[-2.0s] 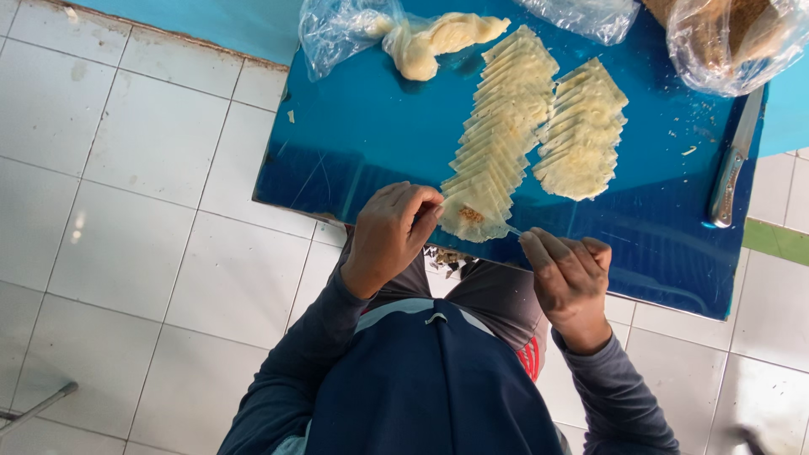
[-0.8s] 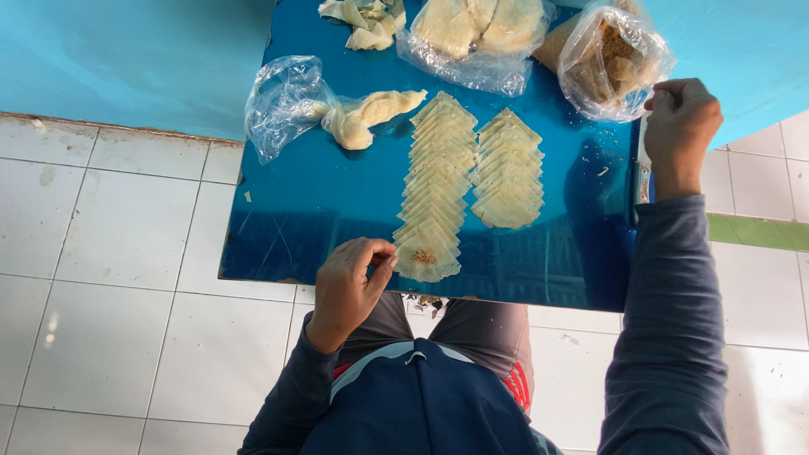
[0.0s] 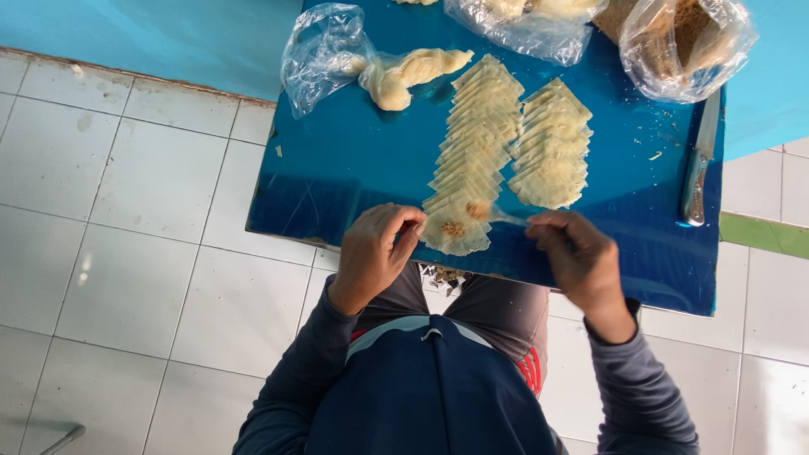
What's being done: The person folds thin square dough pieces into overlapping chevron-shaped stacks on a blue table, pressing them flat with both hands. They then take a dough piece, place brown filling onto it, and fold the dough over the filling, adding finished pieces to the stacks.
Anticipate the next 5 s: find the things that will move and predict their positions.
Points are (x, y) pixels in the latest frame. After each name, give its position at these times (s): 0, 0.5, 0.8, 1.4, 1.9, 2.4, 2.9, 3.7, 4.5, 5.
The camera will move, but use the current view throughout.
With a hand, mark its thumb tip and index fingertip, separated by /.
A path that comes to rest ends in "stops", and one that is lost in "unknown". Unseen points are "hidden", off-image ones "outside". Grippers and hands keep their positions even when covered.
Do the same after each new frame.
small clear plastic spoon: (499, 216) (483, 229) (483, 230) (497, 212) (723, 51) hidden hidden hidden hidden hidden
thin square dough wrapper: (455, 231) (454, 230) (453, 231) (454, 231) (454, 231) (454, 231) (450, 231) (467, 239) (510, 248) (509, 247)
left hand: (422, 226)/(420, 219) (422, 225)/(426, 216) (423, 225)/(426, 217) (425, 226)/(425, 217) (424, 229)/(423, 218) (424, 230)/(422, 217) (424, 228)/(420, 215) (444, 243)/(443, 225) (498, 248)/(501, 233) (496, 255)/(508, 238)
right hand: (541, 229)/(535, 220) (514, 242)/(507, 235) (515, 242)/(507, 234) (535, 221)/(530, 213) (758, 75)/(751, 59) (522, 245)/(527, 232) (478, 248)/(484, 239) (501, 253)/(508, 247) (534, 262)/(539, 257) (532, 262)/(538, 254)

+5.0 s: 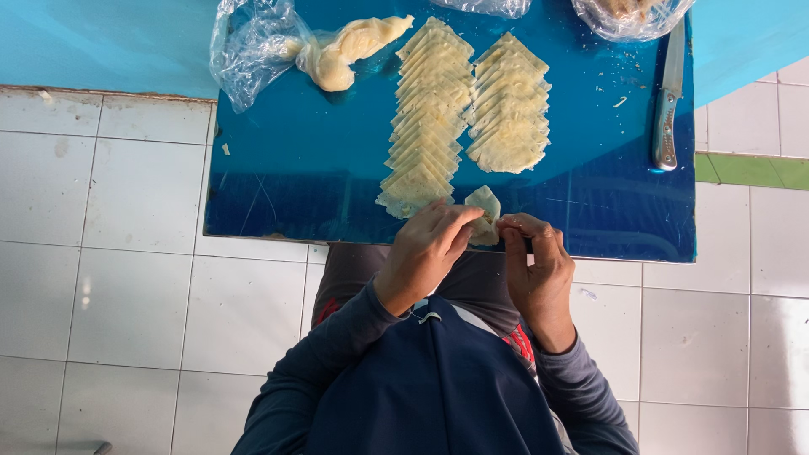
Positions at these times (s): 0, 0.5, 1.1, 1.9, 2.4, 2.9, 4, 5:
thin square dough wrapper: (482, 217) (481, 215) (481, 215) (479, 210) (482, 206) (480, 204) (479, 197) (478, 192)
left hand: (470, 227)/(478, 209) (472, 232)/(478, 216) (478, 250)/(478, 223) (471, 214)/(472, 207) (473, 209)/(472, 204) (477, 217)/(469, 213) (472, 211)/(468, 201) (469, 198)/(461, 196)
right hand: (507, 230)/(512, 221) (491, 231)/(499, 222) (492, 252)/(485, 226) (492, 211)/(493, 202) (487, 230)/(485, 218) (487, 223)/(490, 213) (485, 208)/(486, 195) (492, 203)/(489, 189)

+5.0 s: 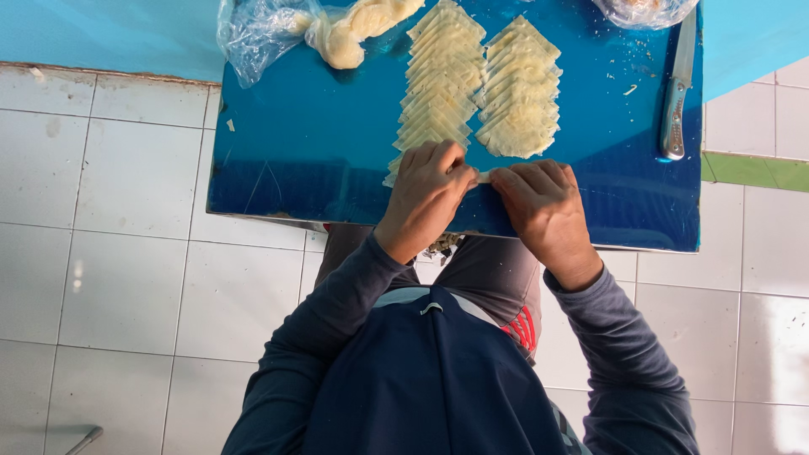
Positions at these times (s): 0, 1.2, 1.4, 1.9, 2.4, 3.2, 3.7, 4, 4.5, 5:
thin square dough wrapper: (484, 177) (491, 257) (454, 257) hidden hidden hidden hidden hidden hidden hidden
thin square dough wrapper: (418, 176) (418, 176) (418, 176) (418, 176) (418, 176) (418, 176) (418, 176) (419, 175) (457, 166) (508, 159)
left hand: (475, 183)/(466, 181) (452, 253)/(457, 227) (378, 234)/(378, 223) (344, 236)/(345, 229) (340, 236)/(339, 229) (274, 200)/(270, 194) (398, 190)/(384, 175) (402, 185)/(394, 180) (417, 187)/(408, 177) (473, 200)/(469, 159)
right hand: (498, 189)/(495, 175) (497, 273)/(501, 242) (459, 265)/(462, 249) (444, 239)/(447, 243) (447, 226)/(448, 227) (464, 257)/(458, 252) (499, 248)/(496, 225) (417, 213)/(423, 180) (468, 164)/(470, 153) (512, 176)/(515, 176)

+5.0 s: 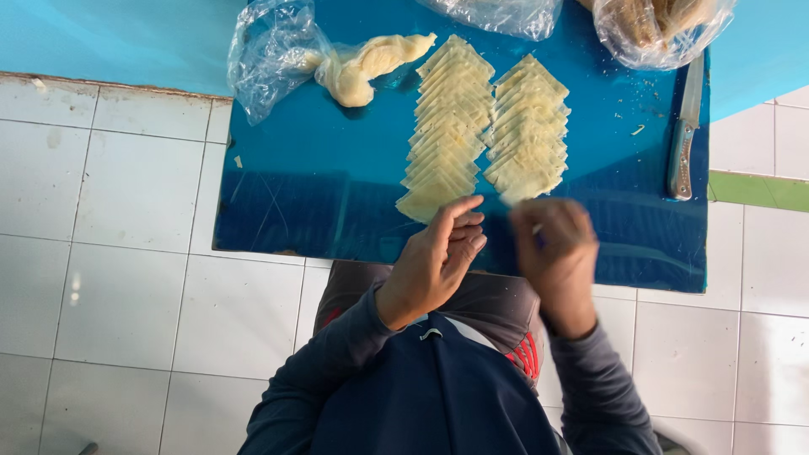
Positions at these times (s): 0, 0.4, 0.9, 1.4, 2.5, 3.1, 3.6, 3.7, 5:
small clear plastic spoon: hidden hidden hidden hidden (669, 46) (660, 43) (691, 45) (672, 72) (526, 234)
thin square dough wrapper: (516, 197) (500, 223) (498, 226) (495, 226) stops
left hand: (481, 239)/(477, 197) (474, 232)/(477, 195) (474, 229)/(472, 203) (469, 233)/(470, 212) (462, 229)/(456, 206) stops
right hand: (519, 212)/(522, 213) (473, 255)/(487, 227) (693, 76)/(710, 56) (714, 16)/(701, 7) (705, 27)/(692, 27) (692, 33)/(679, 29) (726, 74)/(710, 67) (713, 102)/(694, 96) (558, 245)/(554, 240)

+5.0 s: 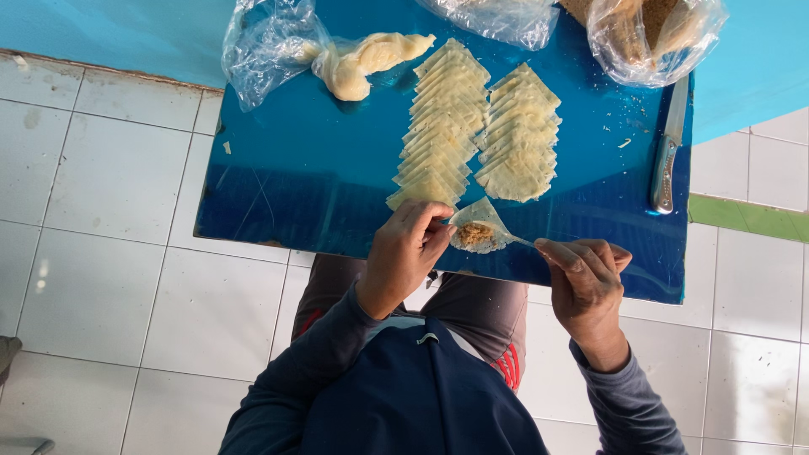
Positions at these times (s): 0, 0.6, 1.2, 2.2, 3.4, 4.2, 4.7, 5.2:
small clear plastic spoon: (513, 239) (502, 256) (521, 248) (515, 242) hidden hidden hidden hidden
left hand: (452, 227)/(448, 211) (452, 228)/(449, 211) (452, 230)/(448, 214) (452, 230)/(448, 214) (456, 232)/(456, 219) (445, 230)/(459, 206) (446, 234)/(436, 227) (462, 237)/(459, 227)
right hand: (544, 252)/(540, 246) (544, 270)/(538, 266) (558, 266)/(552, 261) (546, 254)/(543, 251) (510, 254)/(517, 236) (504, 238)/(508, 236) (506, 240)/(505, 231) (498, 242)/(501, 232)

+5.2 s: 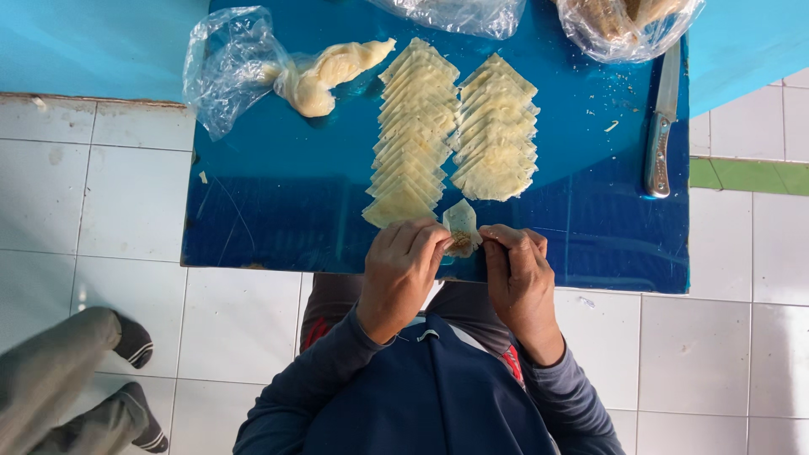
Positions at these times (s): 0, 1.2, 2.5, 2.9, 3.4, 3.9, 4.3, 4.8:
right hand: (488, 241)/(489, 231) (471, 250)/(470, 238) (469, 259)/(469, 236) (475, 246)/(469, 232) (475, 237)/(469, 227) (468, 253)/(466, 236) (468, 250)/(467, 235) (465, 246)/(464, 230)

